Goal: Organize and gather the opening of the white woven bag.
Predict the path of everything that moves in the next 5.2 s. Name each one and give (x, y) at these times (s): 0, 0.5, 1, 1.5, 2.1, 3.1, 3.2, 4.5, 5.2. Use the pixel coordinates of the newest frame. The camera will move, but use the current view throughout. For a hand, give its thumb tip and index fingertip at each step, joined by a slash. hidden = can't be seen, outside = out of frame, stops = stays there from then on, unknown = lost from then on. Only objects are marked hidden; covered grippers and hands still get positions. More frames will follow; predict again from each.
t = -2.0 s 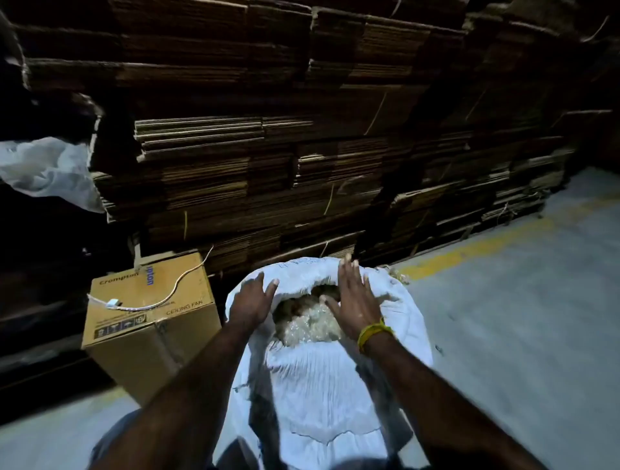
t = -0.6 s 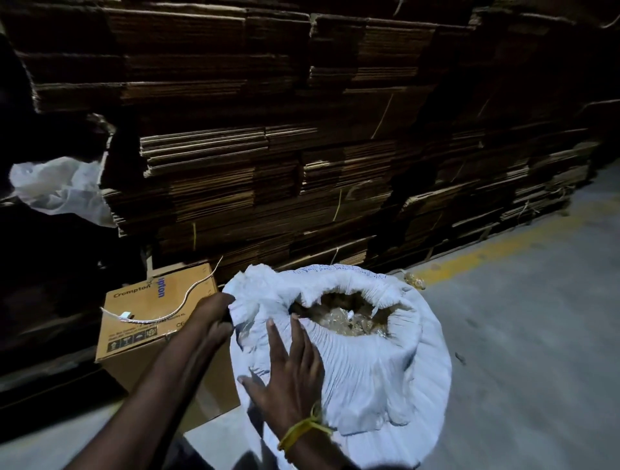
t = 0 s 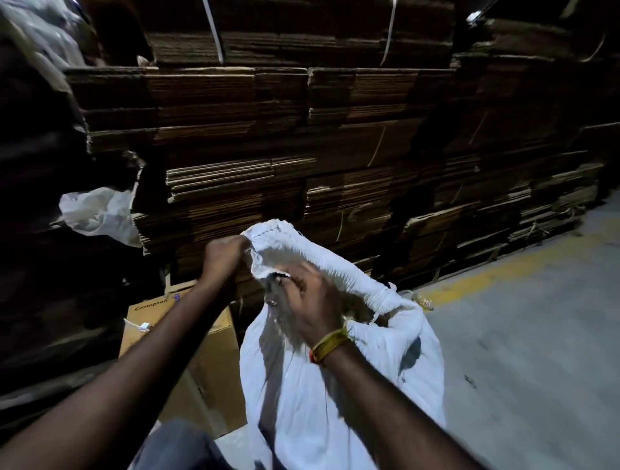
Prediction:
white woven bag: (334, 359) (318, 346) (316, 359) (319, 360) (322, 366) stops
left hand: (248, 245)/(255, 248) (261, 226)/(277, 233) (262, 233)/(272, 233) (257, 236)/(262, 226) (287, 268)/(275, 234) (296, 256)/(293, 236) (307, 261)/(295, 243) (285, 256)/(284, 247) (326, 266)/(312, 248)
right hand: (287, 276)/(279, 271) (269, 227)/(270, 229) (269, 243)/(263, 213) (305, 257)/(310, 267) (308, 249)/(306, 242) (308, 244)/(301, 229) (306, 240)/(300, 227) (331, 253)/(324, 251) (316, 243)/(314, 244)

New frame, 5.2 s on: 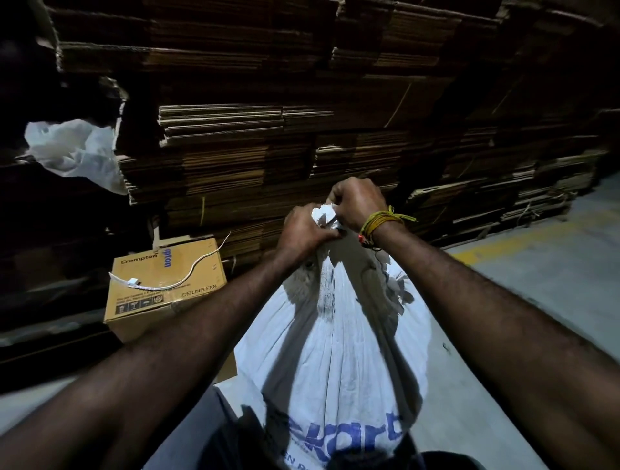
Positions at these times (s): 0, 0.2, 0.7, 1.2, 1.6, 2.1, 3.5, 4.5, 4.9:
left hand: (341, 235)/(325, 213) (328, 229)/(318, 220) (318, 229)/(312, 221) (307, 238)/(312, 231) (321, 226)/(321, 213) (346, 234)/(331, 216) (318, 241)/(322, 229) (341, 233)/(339, 221) (333, 243)/(335, 232)
right hand: (332, 208)/(330, 209) (330, 217)/(324, 213) (347, 242)/(350, 238) (342, 222)/(324, 188) (343, 210)/(346, 216) (341, 212)/(339, 211) (351, 233)/(358, 233) (342, 225)/(341, 218) (373, 252)/(377, 212)

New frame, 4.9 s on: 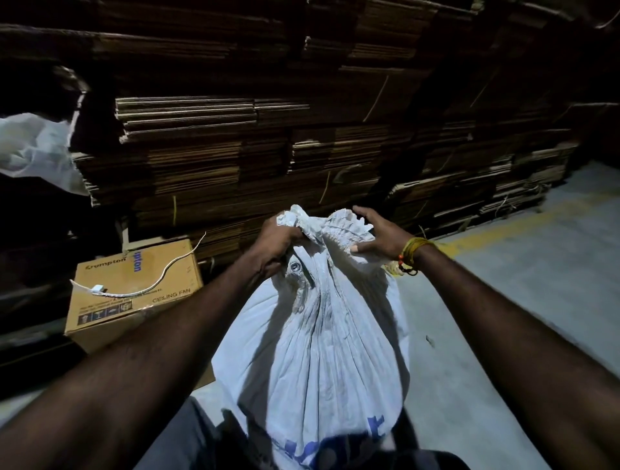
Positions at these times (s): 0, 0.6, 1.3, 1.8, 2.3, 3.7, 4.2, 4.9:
left hand: (309, 243)/(311, 231) (298, 241)/(304, 229) (327, 230)/(325, 209) (321, 222)/(318, 216) (317, 228)/(319, 219) (328, 232)/(327, 219) (330, 234)/(328, 221) (333, 234)/(334, 219)
right hand: (350, 251)/(354, 210) (347, 236)/(357, 226) (328, 208)/(328, 192) (351, 245)/(346, 204) (388, 208)/(383, 193) (371, 237)/(366, 208) (381, 201)/(369, 191) (332, 212)/(326, 189)

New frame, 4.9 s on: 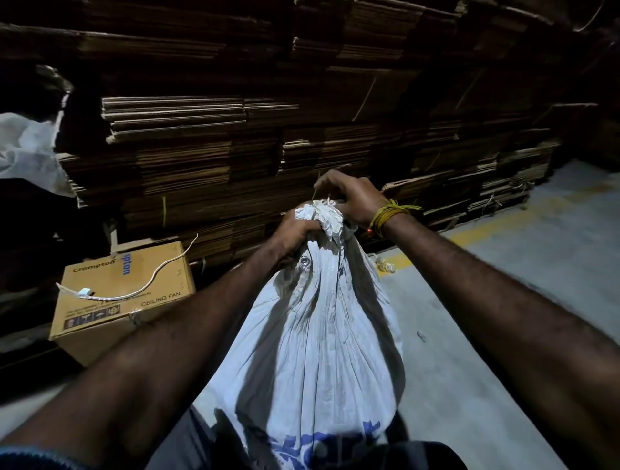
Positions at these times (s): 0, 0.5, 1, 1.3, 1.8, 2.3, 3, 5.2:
white woven bag: (312, 341) (314, 341) (315, 345) (311, 348) (305, 345) (311, 335) (310, 348) (302, 330)
left hand: (323, 233)/(325, 218) (332, 224)/(333, 211) (328, 222)/(324, 215) (328, 222)/(326, 214) (317, 226)/(310, 214) (338, 303)/(326, 266) (311, 290)/(305, 294) (293, 277)/(292, 279)
right hand: (322, 210)/(317, 188) (345, 199)/(336, 182) (316, 274)/(342, 226) (314, 242)/(346, 227) (322, 256)/(323, 243) (309, 268)/(310, 249) (306, 284)/(302, 282) (300, 296)/(297, 300)

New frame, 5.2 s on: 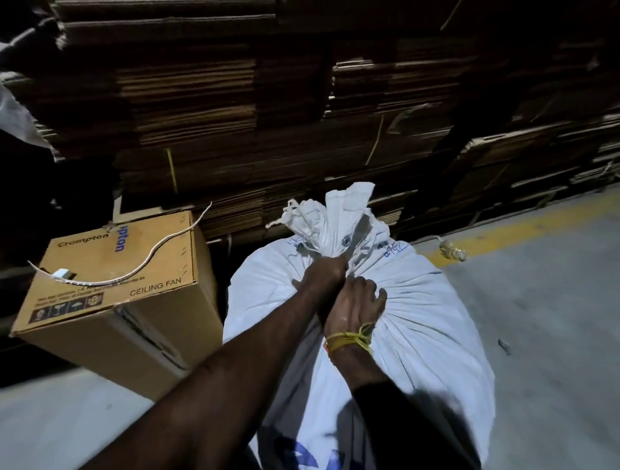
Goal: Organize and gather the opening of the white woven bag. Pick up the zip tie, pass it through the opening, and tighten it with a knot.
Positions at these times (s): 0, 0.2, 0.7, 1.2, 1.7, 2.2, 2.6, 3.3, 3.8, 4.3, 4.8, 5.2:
white woven bag: (354, 344) (352, 339) (346, 327) (338, 320) (337, 314) (341, 316) (344, 325) (358, 337) (363, 347) (362, 352) stops
white zip tie: (134, 272) (134, 272) (134, 272) (134, 272) (134, 272) (113, 272) (148, 253) (192, 260) (262, 254) (302, 330) (323, 312) (318, 323)
left hand: (341, 267)/(339, 268) (339, 258)/(337, 274) (326, 265)/(331, 270) (307, 248)/(307, 265) (184, 243)/(176, 225) (133, 265)/(124, 271) (148, 256)/(144, 261) (190, 254)/(196, 261) (266, 274)/(260, 268) (295, 292)/(297, 296) (334, 289)/(335, 298) (340, 296)/(337, 309)

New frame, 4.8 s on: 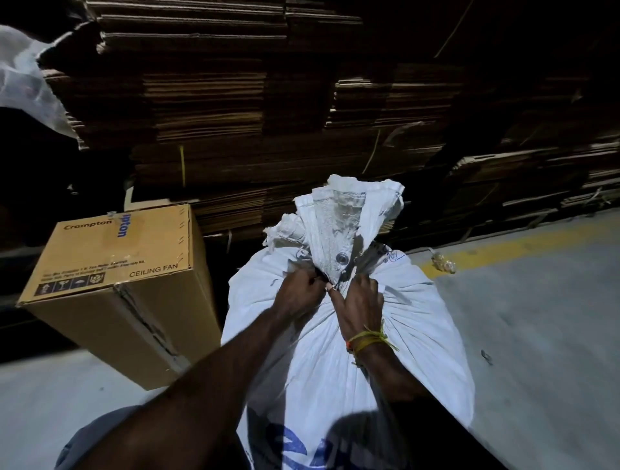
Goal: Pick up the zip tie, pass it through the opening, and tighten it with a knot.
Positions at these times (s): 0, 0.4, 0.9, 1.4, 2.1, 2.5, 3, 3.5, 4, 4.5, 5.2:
white zip tie: (312, 302) (306, 310) (327, 331) (340, 333) (358, 335) (352, 318) (349, 321) (350, 321) (350, 319) (351, 315) (352, 311)
left hand: (323, 282)/(323, 290) (327, 288)/(324, 298) (359, 257)/(336, 268) (362, 285)/(343, 302) (343, 271)/(330, 290) (340, 274)/(339, 297) (339, 274)/(338, 299) (338, 275)/(337, 295) (341, 275)/(336, 294) (341, 277)/(335, 288) (342, 281)/(336, 299)
right hand: (330, 293)/(350, 290) (335, 294)/(353, 281) (345, 291)/(349, 272) (348, 299)/(358, 298) (343, 345)/(345, 312) (368, 302)/(363, 299) (359, 307)/(352, 301) (361, 307)/(353, 304) (363, 305)/(352, 304) (366, 297)/(385, 288) (370, 296)/(372, 297)

